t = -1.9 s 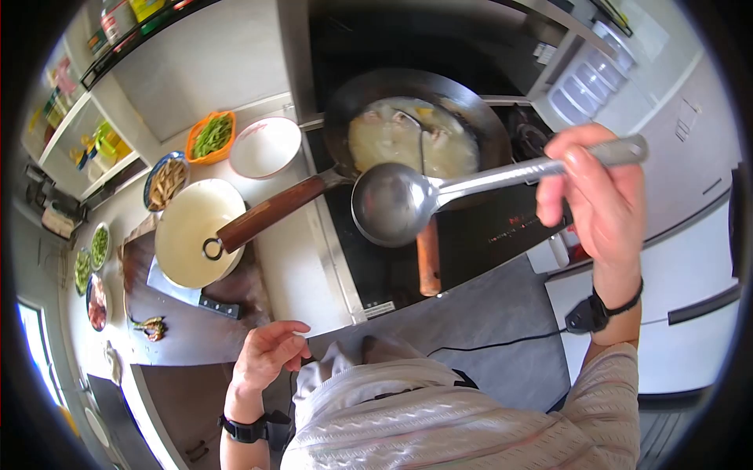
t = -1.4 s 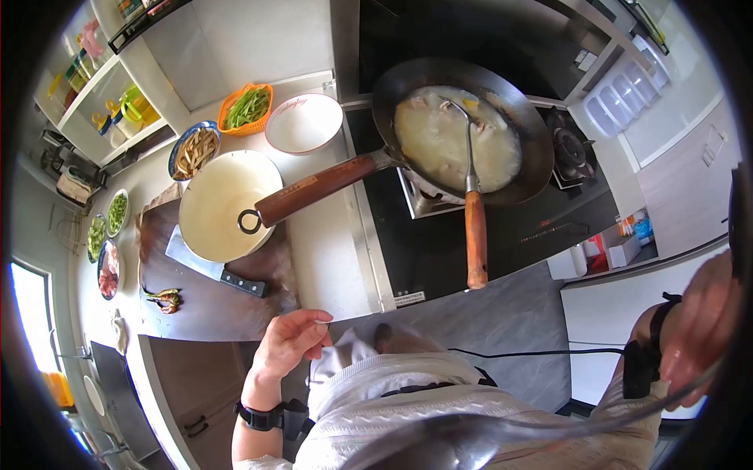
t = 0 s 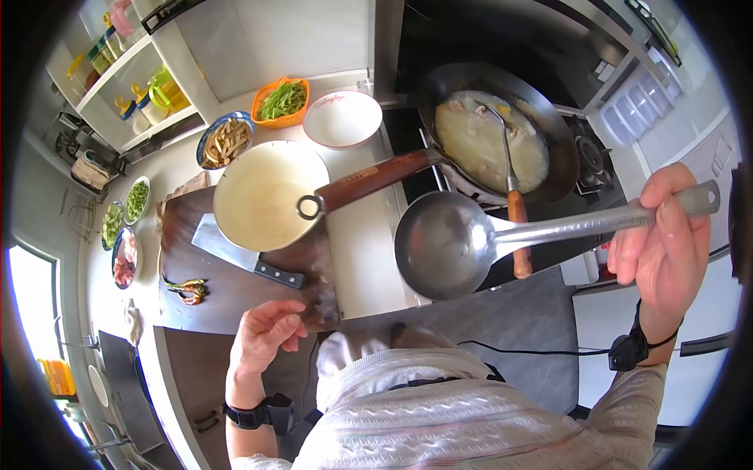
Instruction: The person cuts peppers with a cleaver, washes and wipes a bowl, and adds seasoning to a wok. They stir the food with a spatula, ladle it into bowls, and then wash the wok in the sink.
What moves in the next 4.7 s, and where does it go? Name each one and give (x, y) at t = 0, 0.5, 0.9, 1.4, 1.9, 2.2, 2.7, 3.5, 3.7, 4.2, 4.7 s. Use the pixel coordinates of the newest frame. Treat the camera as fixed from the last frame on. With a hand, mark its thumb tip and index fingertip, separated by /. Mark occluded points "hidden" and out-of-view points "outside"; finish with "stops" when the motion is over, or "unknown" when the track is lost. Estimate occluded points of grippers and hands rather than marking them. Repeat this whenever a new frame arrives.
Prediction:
steel ladle: (482, 239) (209, 398) (214, 319) (227, 247) (333, 117) (357, 120) (344, 126) (338, 122) stops
seasoning jar with blue rim: (152, 109) (152, 109) (152, 109) (152, 109) (152, 109) (152, 109) (150, 105) (133, 124) (138, 166) (423, 299) (467, 290)
yellow jar lid with attached spoon: (140, 94) (140, 94) (140, 94) (140, 94) (140, 94) (140, 94) (141, 94) (118, 105) (122, 136) (531, 299) (584, 276)
left hand: (294, 317)/(301, 309) (155, 270)/(163, 261) (140, 260)/(148, 252) (137, 238)/(144, 231) (129, 214)/(137, 210) (130, 165)/(136, 159) (161, 109)/(144, 109) (136, 122)/(127, 116) (141, 178)/(130, 149) (434, 332)/(429, 253) (463, 317)/(473, 254)

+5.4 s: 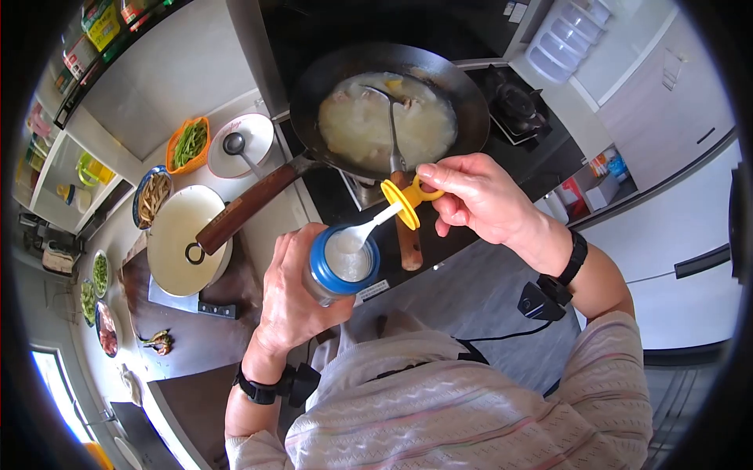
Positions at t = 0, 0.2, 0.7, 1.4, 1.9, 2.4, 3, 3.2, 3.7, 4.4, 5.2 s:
seasoning jar with blue rim: (339, 267) (331, 259) (317, 267) (305, 274) (290, 308) (200, 349) (78, 215) (78, 194) (86, 188) hidden hidden
yellow jar lid with attached spoon: (404, 203) (439, 133) (473, 89) (403, 75) (290, 284) (184, 341) (62, 204) (69, 188) hidden hidden hidden
left hand: (344, 291)/(327, 233) (338, 288)/(317, 229) (326, 295)/(305, 243) (321, 302)/(292, 247) (326, 327)/(294, 255) (266, 365)/(236, 291) (77, 215)/(69, 212) (87, 192)/(80, 193) (87, 187)/(81, 187) (141, 363)/(135, 349) (338, 394)/(337, 389)
right hand: (428, 163)/(424, 192) (463, 109)/(458, 127) (488, 72)/(490, 88) (415, 55)/(426, 68) (322, 265)/(339, 236) (232, 331)/(229, 307) (284, 142)/(271, 121) (432, 152)/(432, 137) (478, 277)/(479, 277) (438, 275)/(440, 270) (436, 261)/(430, 268)

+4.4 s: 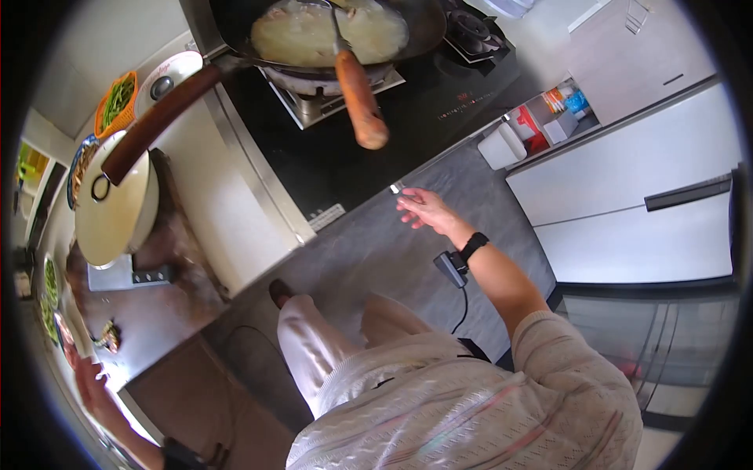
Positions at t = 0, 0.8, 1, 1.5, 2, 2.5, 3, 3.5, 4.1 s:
metal spatula with wooden handle: (342, 49) (342, 49) (342, 49) (342, 49) (342, 49) (342, 49) (342, 49) (342, 49) (369, 13)
left hand: (88, 365)/(82, 351) (308, 359)/(305, 353) (313, 356)/(311, 350) (317, 350)/(315, 346) (308, 346)/(307, 341) (283, 340)/(282, 335) (276, 330)/(277, 323) (263, 341)/(263, 335) (235, 312)/(234, 297)
right hand: (400, 199)/(401, 195) (396, 183)/(389, 194) (394, 183)/(389, 194) (392, 185)/(390, 195) (417, 176)/(415, 175) (381, 120)/(374, 116) (374, 122)/(371, 117) (413, 215)/(418, 213) (372, 34)/(376, 10)

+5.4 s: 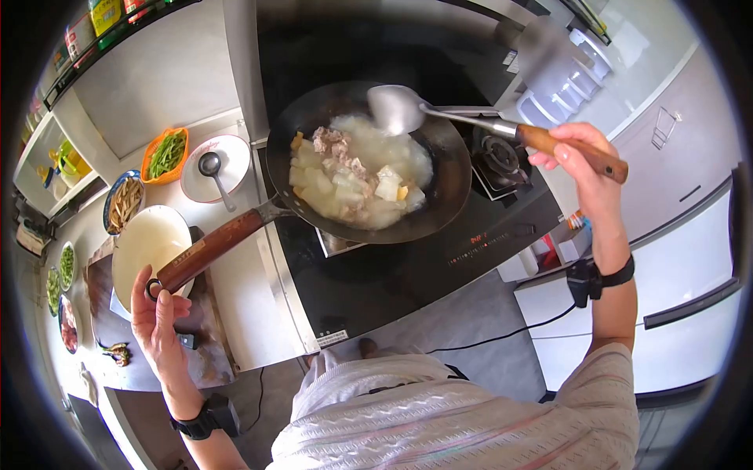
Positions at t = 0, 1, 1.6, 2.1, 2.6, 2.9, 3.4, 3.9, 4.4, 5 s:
steel ladle: (213, 172) (213, 172) (213, 172) (213, 172) (213, 172) (213, 172) (213, 172) (213, 172) (213, 172) (357, 318)
metal spatula with wooden handle: (500, 127) (474, 147) (433, 111) (425, 97) (461, 101) (491, 114) (443, 119) (361, 206) stops
left hand: (163, 293)/(152, 268) (166, 292)/(155, 268) (166, 293)/(156, 269) (166, 292)/(155, 268) (166, 292)/(155, 268) (166, 293)/(154, 269) (165, 298)/(149, 269) (237, 241)/(245, 231) (228, 218)/(236, 211) (344, 412)/(350, 410)
right hand: (560, 143)/(553, 132) (533, 130)/(519, 130) (477, 128)/(472, 114) (491, 92)/(478, 76) (517, 76)/(508, 72) (535, 108)/(532, 106) (480, 147)/(478, 131) (376, 279)/(348, 253) (444, 293)/(434, 281) (384, 380)/(357, 367)

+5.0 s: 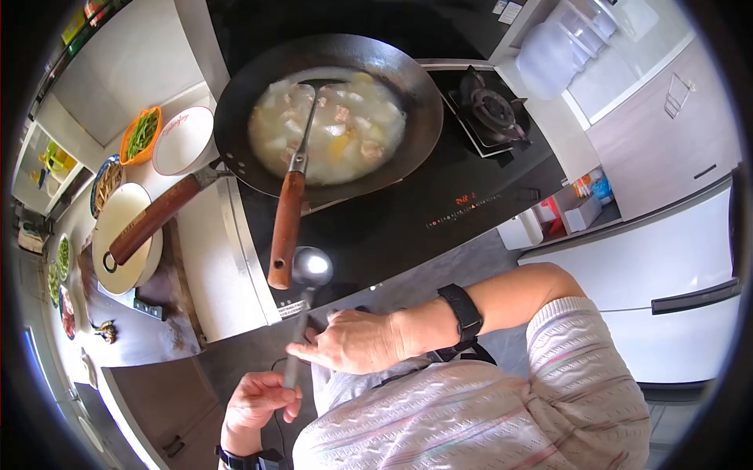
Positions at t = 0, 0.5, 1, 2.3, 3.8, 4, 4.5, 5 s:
steel ladle: (307, 288) (442, 140) (392, 105) (401, 184) (509, 428) (520, 422) (469, 355) (477, 406)
left hand: (286, 391)/(294, 389) (411, 328)/(426, 307) (319, 338)/(324, 328) (310, 334)/(314, 328) (306, 343)/(311, 335) (305, 342)/(310, 334) stops
right hand: (328, 360)/(300, 343) (478, 201)/(484, 192) (418, 96)/(416, 104) (547, 95)/(535, 123) (685, 357)/(686, 361) (679, 352)/(683, 355) (658, 311)/(661, 306) (683, 348)/(682, 346)

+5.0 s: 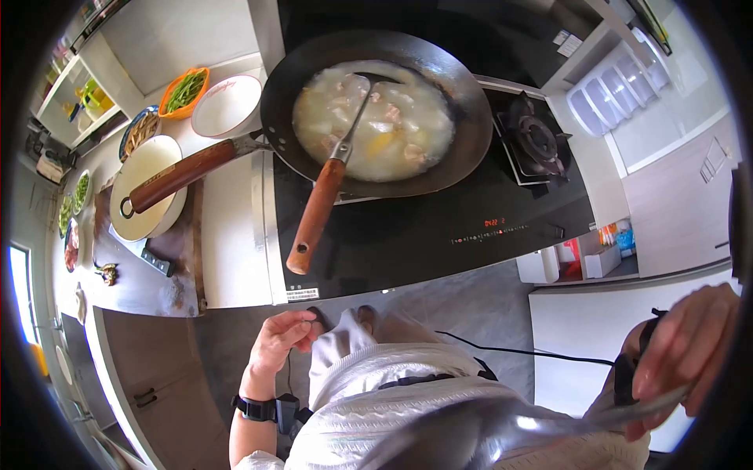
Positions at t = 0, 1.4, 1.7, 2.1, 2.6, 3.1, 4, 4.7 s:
steel ladle: (482, 432) (174, 111) (188, 113) (195, 119) (177, 117) (146, 105) (85, 201) hidden
large cream enamel bowl: (147, 188) (147, 188) (147, 188) (147, 188) (147, 188) (161, 195) (225, 236) hidden
left hand: (305, 325)/(312, 319) (149, 320)/(159, 312) (130, 319)/(139, 311) (122, 314)/(129, 307) (107, 236)/(121, 228) (126, 230)/(137, 223) (186, 292)/(191, 270) (97, 355)/(102, 343)
right hand: (674, 411)/(675, 408) (191, 48)/(196, 57) (186, 80)/(201, 84) (189, 100)/(206, 102) (174, 87)/(190, 88) (149, 69)/(163, 72) (79, 159)/(91, 159) (46, 340)/(49, 339)

